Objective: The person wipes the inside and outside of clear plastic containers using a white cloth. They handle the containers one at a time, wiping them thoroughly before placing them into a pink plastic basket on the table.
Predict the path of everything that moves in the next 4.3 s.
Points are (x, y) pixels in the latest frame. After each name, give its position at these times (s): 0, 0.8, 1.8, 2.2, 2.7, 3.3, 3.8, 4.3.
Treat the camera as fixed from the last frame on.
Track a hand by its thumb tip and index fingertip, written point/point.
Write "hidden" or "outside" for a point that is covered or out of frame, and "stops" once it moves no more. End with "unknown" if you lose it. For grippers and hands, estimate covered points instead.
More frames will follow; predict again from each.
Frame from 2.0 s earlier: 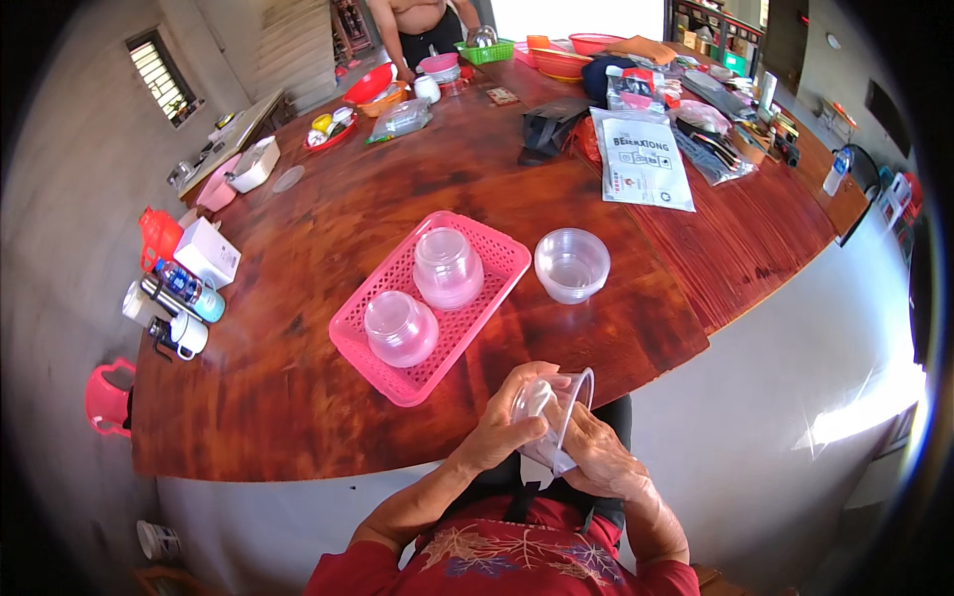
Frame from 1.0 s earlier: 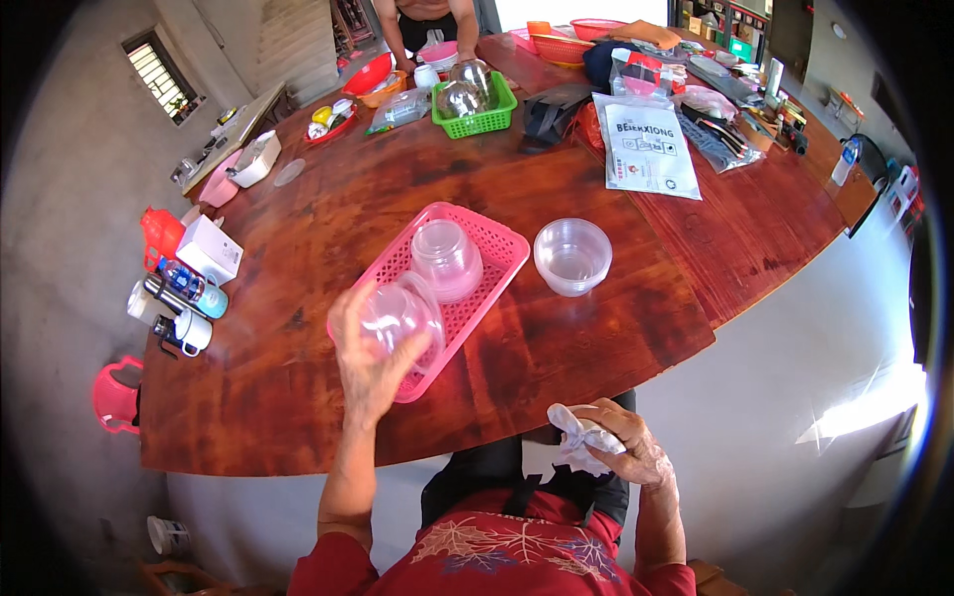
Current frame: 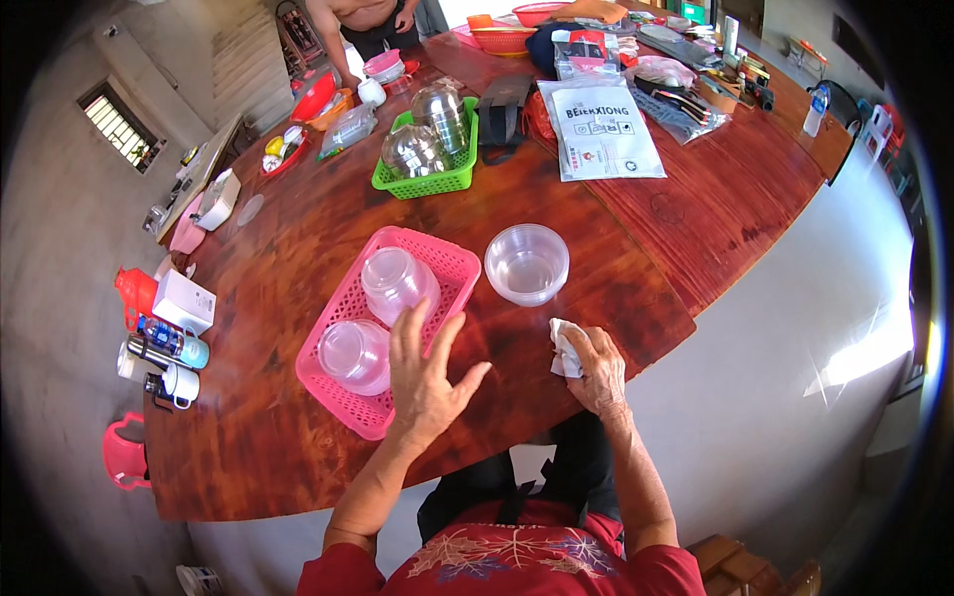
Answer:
white cloth: (565, 349) (569, 350) (565, 350) (563, 348) (567, 347) (538, 376) (531, 416) (511, 457)
clear plastic container: (526, 264) (526, 264) (517, 274) (502, 251) (490, 379) (493, 398) (505, 437) (496, 416)
left hand: (475, 363)/(448, 312) (477, 318)/(460, 294) (485, 256)/(474, 258) (463, 240)/(457, 247) (453, 364)/(451, 369) (458, 388)/(453, 386) (501, 424)/(506, 390) (482, 400)/(509, 395)
right hand: (568, 356)/(570, 332) (571, 361)/(574, 334) (568, 362)/(572, 333) (567, 360)/(570, 331) (568, 356)/(572, 331) (526, 392)/(537, 360) (524, 427)/(523, 391) (511, 468)/(507, 438)

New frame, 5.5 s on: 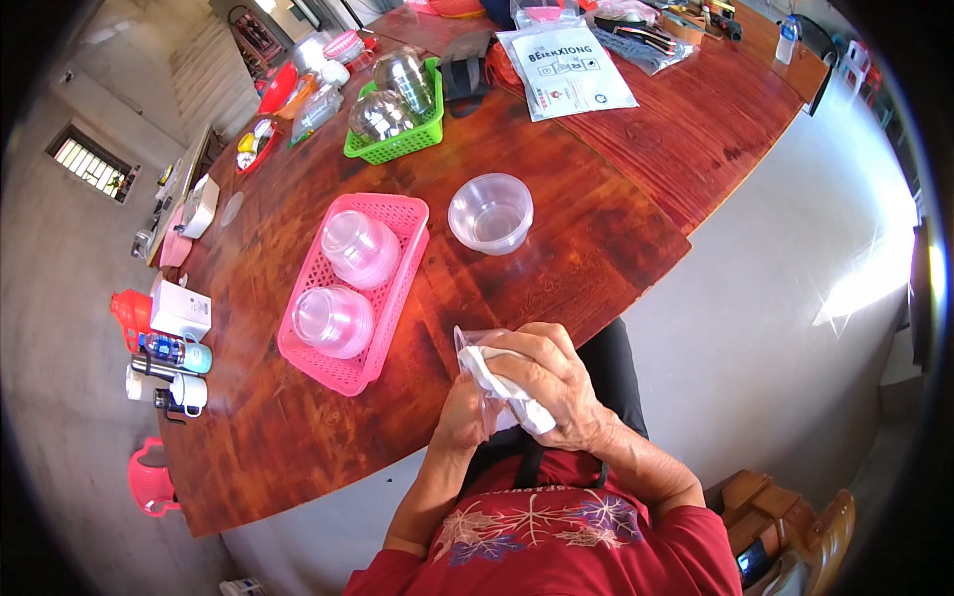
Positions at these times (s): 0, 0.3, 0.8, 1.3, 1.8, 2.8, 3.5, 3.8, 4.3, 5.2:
white cloth: (505, 392) (525, 367) (558, 370) (534, 385) (529, 386) (542, 328) (526, 316) (540, 333) (540, 355) (504, 354)
clear plastic container: (489, 372) (530, 422) (512, 399) (529, 406) (535, 403) (495, 345) (501, 356) (497, 345) (463, 332) (507, 337)
left hand: (489, 367)/(509, 353) (515, 387)/(524, 358) (501, 370)/(485, 326) (509, 384)/(457, 320) (521, 382)/(475, 326) (453, 352)/(443, 322) (486, 356)/(470, 304) (447, 339)/(453, 306) (435, 334)/(430, 314) (466, 346)/(468, 313)
right hand: (502, 406)/(491, 360) (519, 372)/(500, 353) (552, 380)/(532, 350) (545, 401)/(514, 372) (528, 395)/(507, 365) (522, 347)/(536, 313) (530, 339)/(520, 288) (526, 338)/(529, 312) (534, 364)/(537, 335) (497, 361)/(494, 334)

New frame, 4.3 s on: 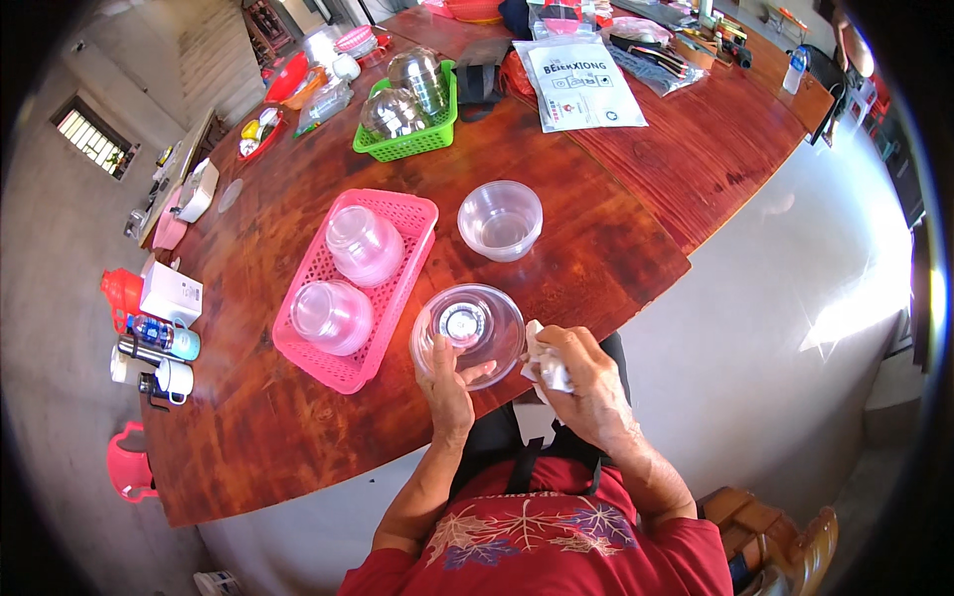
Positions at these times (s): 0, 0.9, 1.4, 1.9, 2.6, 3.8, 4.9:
white cloth: (546, 362) (507, 359) (490, 358) (490, 367) (491, 365) (503, 354) (502, 405)
clear plastic container: (467, 335) (510, 343) (507, 344) (507, 345) (506, 344) (511, 325) (508, 367)
left hand: (440, 336)/(433, 315) (470, 349)/(472, 317) (463, 344)/(471, 314) (457, 346)/(470, 316) (453, 340)/(469, 312) (464, 342)/(465, 302) (466, 351)/(496, 320)
right hand: (538, 370)/(544, 342) (497, 366)/(496, 339) (495, 370)/(488, 339) (493, 379)/(481, 352) (514, 388)/(497, 368) (510, 376)/(499, 347) (507, 409)/(495, 389)

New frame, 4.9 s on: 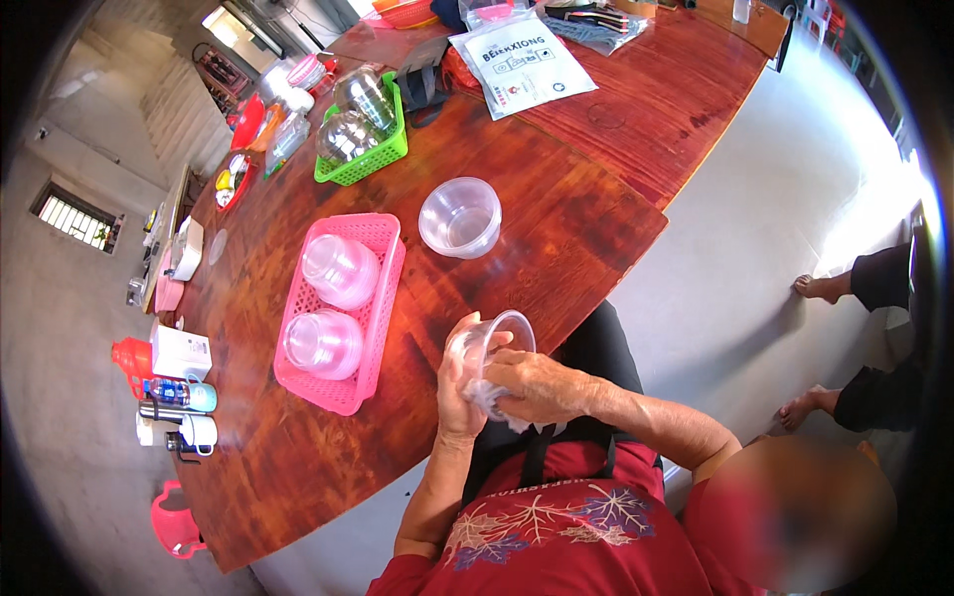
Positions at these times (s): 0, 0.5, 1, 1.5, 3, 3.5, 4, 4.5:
white cloth: (495, 399) (488, 384) (481, 366) (484, 358) (471, 335) (483, 368) (467, 366) (474, 356)
left hand: (445, 353)/(475, 317) (435, 341)/(470, 314) (431, 337)/(472, 308) (438, 337)/(473, 310) (435, 339)/(489, 319) (436, 345)/(481, 320) (428, 363)/(471, 326) (431, 371)/(465, 322)
right hand: (502, 402)/(485, 385) (500, 382)/(491, 352) (488, 393)/(466, 368) (506, 377)/(494, 369) (502, 372)/(487, 361) (486, 379)/(474, 363) (475, 379)/(448, 356) (492, 389)/(463, 359)

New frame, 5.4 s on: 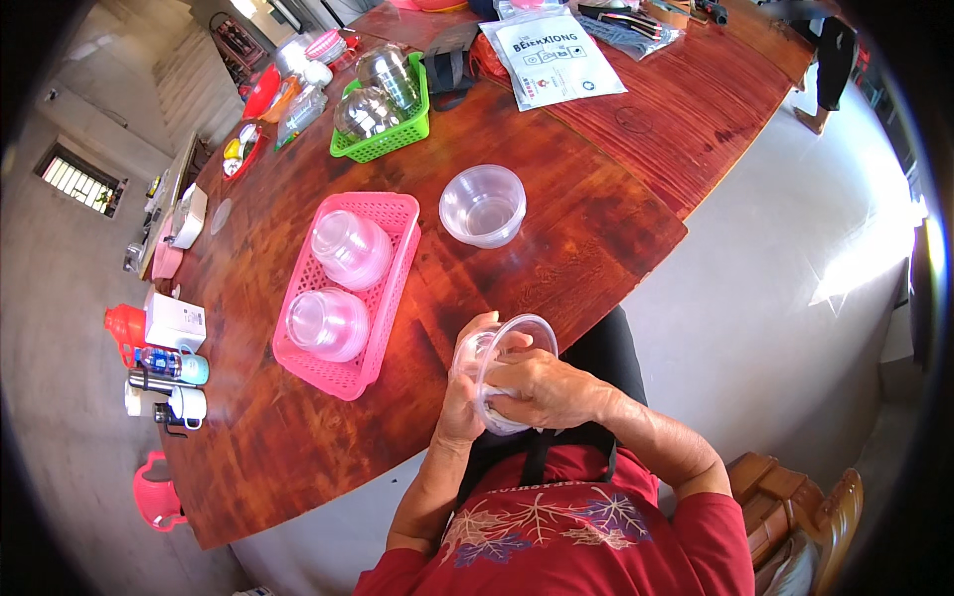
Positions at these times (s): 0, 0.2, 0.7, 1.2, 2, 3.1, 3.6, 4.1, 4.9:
white cloth: (498, 405) (527, 431) (531, 343) (499, 378) (529, 341) (555, 315) (547, 293) (535, 299) (533, 299)
clear plastic container: (505, 372) (491, 346) (498, 349) (503, 359) (488, 373) (309, 325) (323, 324) stops
clear plastic container: (481, 206) (481, 206) (481, 206) (481, 206) (481, 206) (481, 206) (481, 206) (481, 206) (466, 193)
left hand: (460, 381)/(492, 314) (425, 357)/(476, 308) (450, 351)/(474, 309) (471, 370)/(480, 313) (454, 388)/(476, 321) (342, 323)/(275, 296) (352, 323)/(292, 288) (474, 259)/(461, 227) (488, 225)/(481, 222)
right hand: (500, 404)/(496, 394) (528, 417)/(505, 409) (539, 353)/(533, 325) (508, 368)/(491, 338) (528, 336)/(520, 306) (556, 305)/(548, 295) (557, 294)/(557, 270) (547, 300)/(551, 276) (542, 300)/(549, 279)

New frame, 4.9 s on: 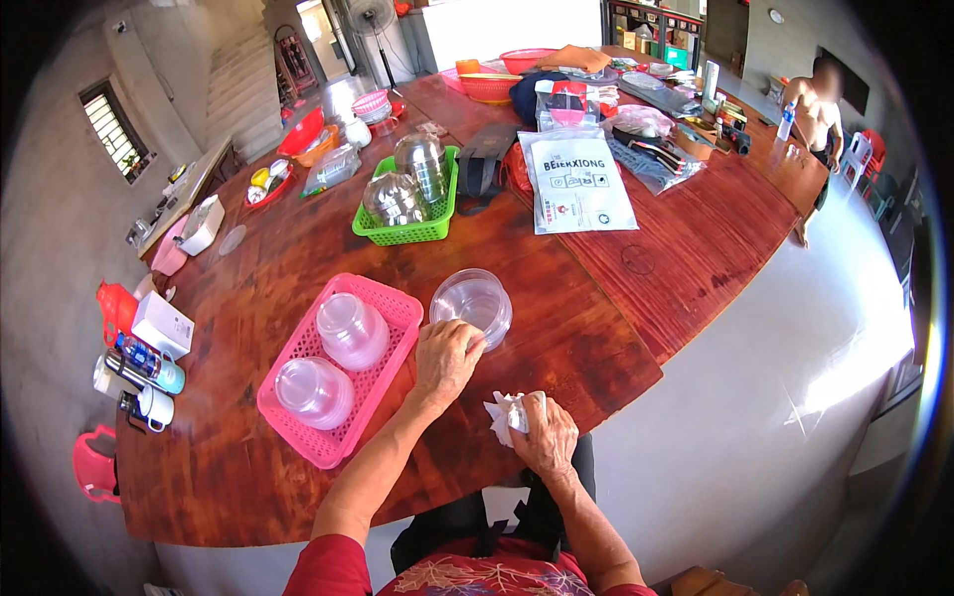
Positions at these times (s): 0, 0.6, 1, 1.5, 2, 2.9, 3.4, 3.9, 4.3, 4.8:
white cloth: (508, 416) (508, 413) (463, 437) (448, 427) (445, 436) (448, 465) (447, 425) (440, 447) (434, 457) (442, 421)
clear plastic container: (470, 308) (438, 360) (448, 424) (432, 424) (437, 430) (445, 444) (450, 456) (452, 473) (445, 476) (443, 460)
left hand: (482, 342)/(477, 339) (451, 397)/(447, 390) (445, 455)/(444, 452) (439, 453)/(441, 428) (445, 460)/(449, 437) (456, 484)/(460, 458) (461, 490)/(469, 472) (452, 505)/(465, 486) (454, 501)/(459, 473) (435, 479)/(446, 454)
right hand: (516, 418)/(527, 401) (517, 418)/(527, 399) (468, 448)/(474, 421) (440, 448)/(451, 415) (446, 453)/(444, 423) (447, 480)/(434, 457) (443, 441)/(434, 415) (435, 451)/(431, 433) (443, 473)/(426, 448) (452, 429)/(445, 407)

